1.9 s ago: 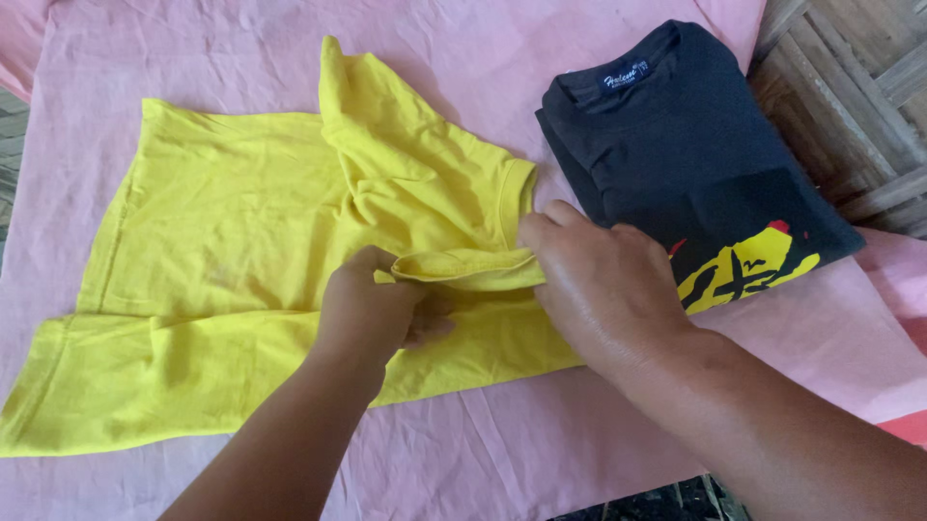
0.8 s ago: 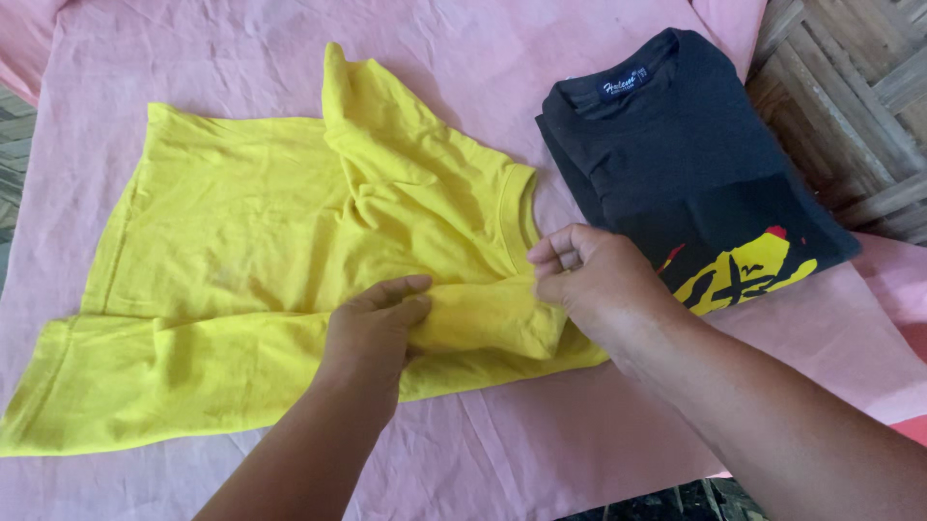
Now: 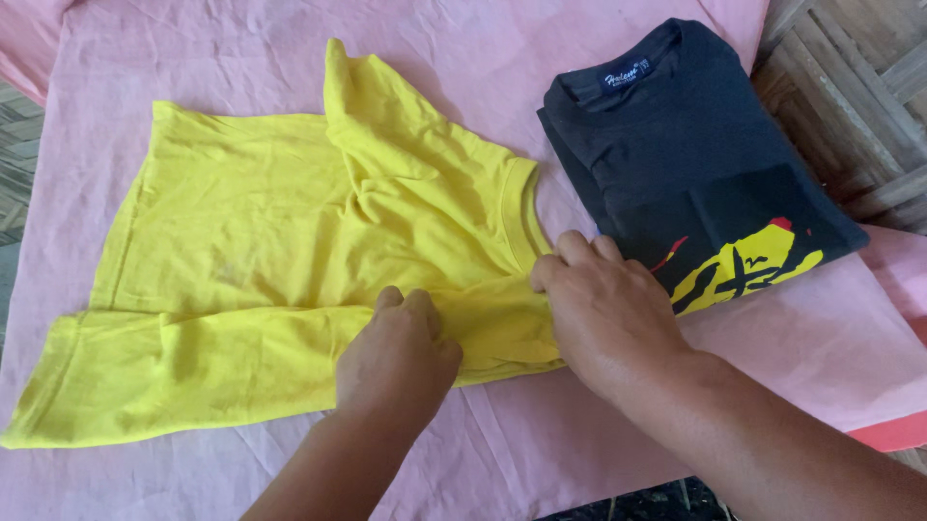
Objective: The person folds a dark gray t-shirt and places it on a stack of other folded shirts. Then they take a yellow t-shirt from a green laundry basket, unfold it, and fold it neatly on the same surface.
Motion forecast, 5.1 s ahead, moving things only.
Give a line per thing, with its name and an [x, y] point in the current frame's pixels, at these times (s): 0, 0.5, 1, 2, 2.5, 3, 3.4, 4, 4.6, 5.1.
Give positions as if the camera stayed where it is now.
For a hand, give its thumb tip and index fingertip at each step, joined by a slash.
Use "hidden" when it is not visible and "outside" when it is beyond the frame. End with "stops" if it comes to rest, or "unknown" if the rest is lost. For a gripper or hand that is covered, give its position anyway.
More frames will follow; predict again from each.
yellow t-shirt: [304, 266] [326, 276] [337, 273] [319, 273] [319, 273] [319, 273] [311, 280] [307, 285] [309, 293] [297, 315]
left hand: [449, 339]/[430, 327] [257, 330]/[265, 313] [149, 354]/[166, 323] [182, 291]/[181, 290] [240, 211]/[232, 170] [250, 196]/[257, 152] [250, 177]/[267, 154] [188, 206]/[189, 205] [140, 231]/[140, 219] [100, 272]/[120, 269]
right hand: [570, 302]/[535, 280] [443, 344]/[425, 335] [379, 358]/[363, 332] [335, 319]/[342, 310] [305, 212]/[308, 199] [286, 216]/[276, 191] [306, 193]/[271, 135] [388, 168]/[393, 177] [421, 177]/[422, 172] [432, 245]/[429, 237]

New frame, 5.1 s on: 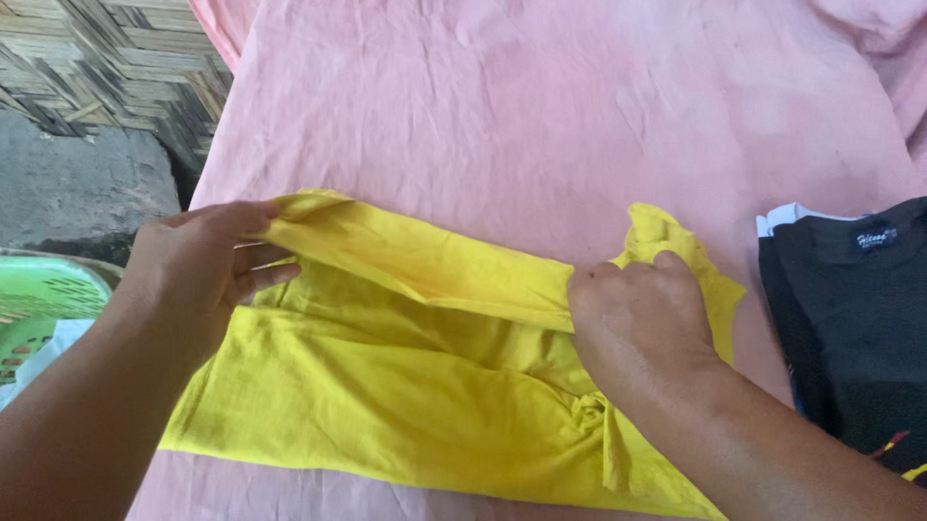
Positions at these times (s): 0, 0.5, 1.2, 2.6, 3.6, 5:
yellow t-shirt: [471, 362] [483, 369] [486, 371] [495, 396] [505, 408] [482, 413]
left hand: [255, 214]/[267, 214] [274, 269]/[267, 231] [243, 304]/[238, 264] [352, 245]/[322, 231] [347, 231]/[331, 219] [306, 195]/[303, 210]
right hand: [601, 327]/[598, 315] [586, 346]/[576, 329] [579, 370]/[564, 356] [466, 386]/[408, 322] [391, 351]/[348, 267] [354, 262]/[345, 221]

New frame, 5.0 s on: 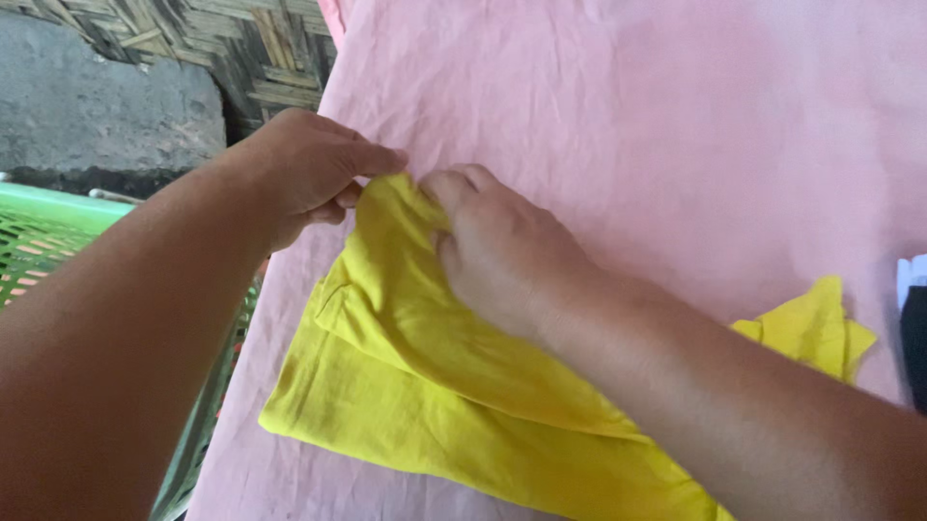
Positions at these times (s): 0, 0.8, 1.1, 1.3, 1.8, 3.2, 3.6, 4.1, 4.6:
yellow t-shirt: [579, 420] [582, 416] [586, 415] [581, 404] [587, 402] [578, 406] [599, 420] [611, 420] [655, 444]
left hand: [397, 161]/[389, 175] [435, 192]/[412, 191] [401, 170]/[387, 152] [380, 153]/[364, 117] [496, 305]/[489, 227] [735, 470]/[752, 395] [758, 444]/[770, 382] [779, 384]/[761, 357] [827, 457]/[827, 388]
right hand: [447, 241]/[438, 194] [437, 206]/[438, 201] [440, 212]/[435, 176] [470, 280]/[471, 235] [496, 341]/[522, 245] [806, 413]/[796, 367] [848, 404]/[850, 380] [853, 446]/[870, 413] [905, 449]/[926, 412]

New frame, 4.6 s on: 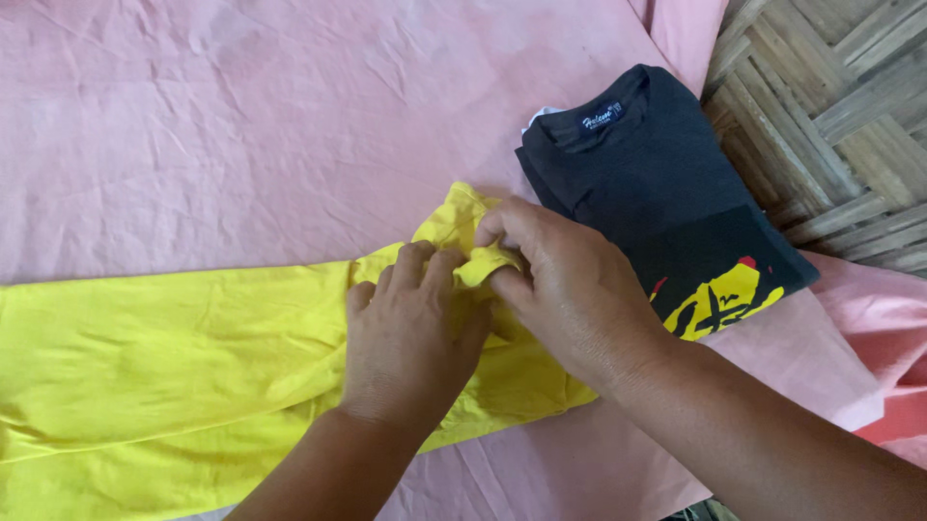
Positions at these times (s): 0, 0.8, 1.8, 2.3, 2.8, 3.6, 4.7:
left hand: [481, 308]/[458, 257] [416, 284]/[426, 265] [325, 274]/[323, 276] [309, 247]/[302, 239] [261, 304]/[250, 279] [340, 287]/[294, 228] [501, 401]/[493, 266]
right hand: [499, 272]/[496, 237] [561, 310]/[524, 293] [453, 267]/[443, 257] [490, 249]/[481, 235] [484, 250]/[469, 228] [490, 255]/[492, 189] [533, 237]/[523, 218]

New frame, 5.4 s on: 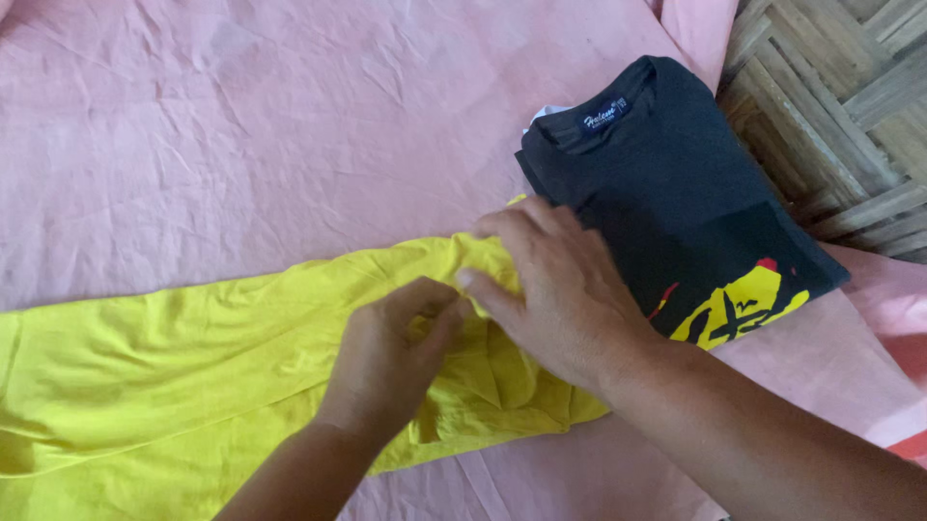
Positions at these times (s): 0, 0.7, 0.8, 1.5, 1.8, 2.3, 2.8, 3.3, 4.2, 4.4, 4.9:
yellow t-shirt: [282, 384] [300, 412] [301, 413] [326, 440] [326, 447] [323, 426] [325, 410] [321, 390] stops
left hand: [461, 315]/[455, 304] [532, 370]/[490, 339] [517, 356]/[481, 329] [446, 334]/[432, 328] [484, 388]/[467, 324] [419, 330]/[406, 320] [404, 302]/[405, 313] [388, 287]/[391, 312] [390, 298]/[367, 299] [370, 295]/[354, 297] [266, 333]/[248, 308]
right hand: [472, 285]/[484, 234] [558, 336]/[541, 308] [560, 336]/[541, 308] [574, 326]/[557, 282] [562, 307]/[541, 290] [547, 312]/[521, 297] [524, 280]/[535, 278] [514, 298]/[522, 292] [558, 282]/[546, 266] [535, 283]/[527, 256] [490, 332]/[465, 294]

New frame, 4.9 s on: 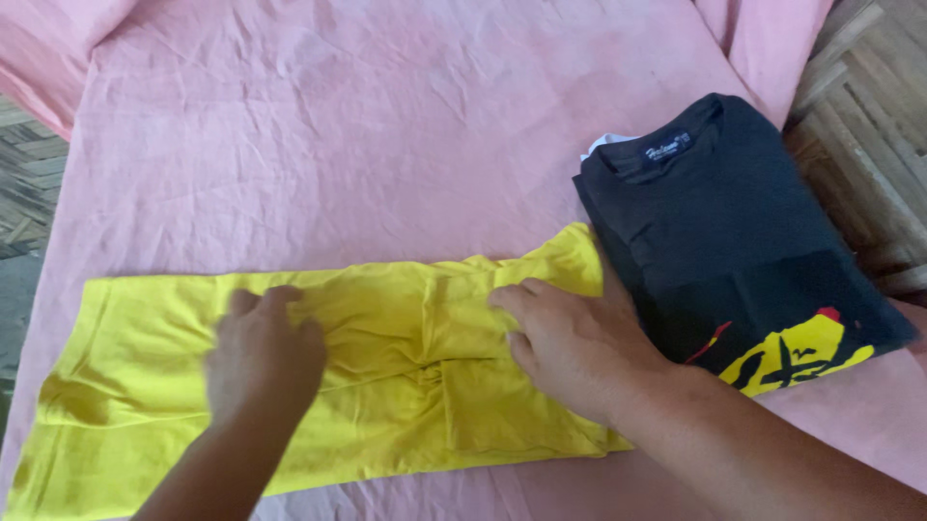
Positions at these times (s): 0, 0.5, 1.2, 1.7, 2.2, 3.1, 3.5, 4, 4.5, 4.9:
yellow t-shirt: [355, 372] [355, 372] [322, 352] [330, 353] [371, 337] [392, 362] [425, 354] [480, 338] [512, 333] [512, 332]
left hand: [309, 320]/[294, 295] [185, 378]/[182, 359] [177, 376]/[120, 378] [245, 339]/[217, 315] [255, 339]/[254, 293] [246, 326]/[246, 292] [295, 327]/[278, 286] [489, 340]/[463, 275] [559, 375]/[528, 310] [564, 386]/[534, 318]
right hand: [520, 341]/[498, 302] [382, 365]/[360, 336] [277, 391]/[271, 356] [188, 297]/[224, 330] [260, 277]/[283, 303] [286, 300]/[276, 296] [355, 307]/[338, 228] [532, 300]/[520, 236] [606, 312]/[621, 250] [640, 302]/[658, 243]

